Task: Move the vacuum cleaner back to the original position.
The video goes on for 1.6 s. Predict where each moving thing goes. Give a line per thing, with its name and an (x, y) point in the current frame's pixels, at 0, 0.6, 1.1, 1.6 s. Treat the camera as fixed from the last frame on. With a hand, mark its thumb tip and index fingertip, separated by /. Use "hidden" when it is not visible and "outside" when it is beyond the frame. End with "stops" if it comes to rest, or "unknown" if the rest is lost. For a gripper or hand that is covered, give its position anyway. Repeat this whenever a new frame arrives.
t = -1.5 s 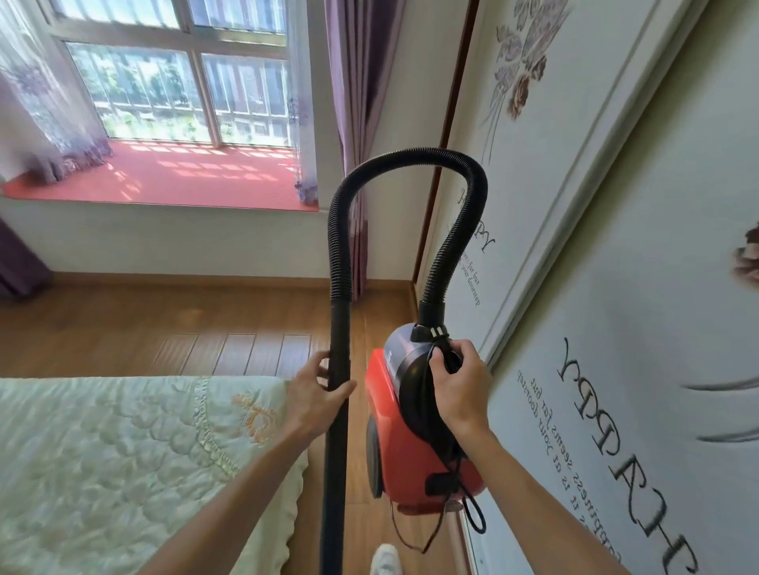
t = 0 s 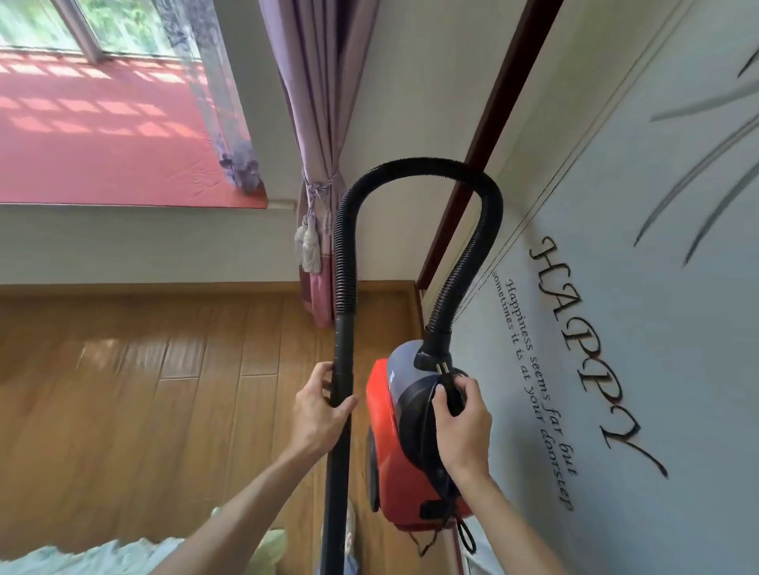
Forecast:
red canister vacuum cleaner with black hose: (415, 436) (394, 364) (398, 363) (393, 373)
left hand: (360, 394)/(343, 369) (356, 350)/(341, 333) (368, 369)/(358, 356) (368, 375)/(357, 365)
right hand: (441, 386)/(443, 383) (410, 337)/(413, 335) (408, 346)/(410, 344) (401, 355)/(402, 355)

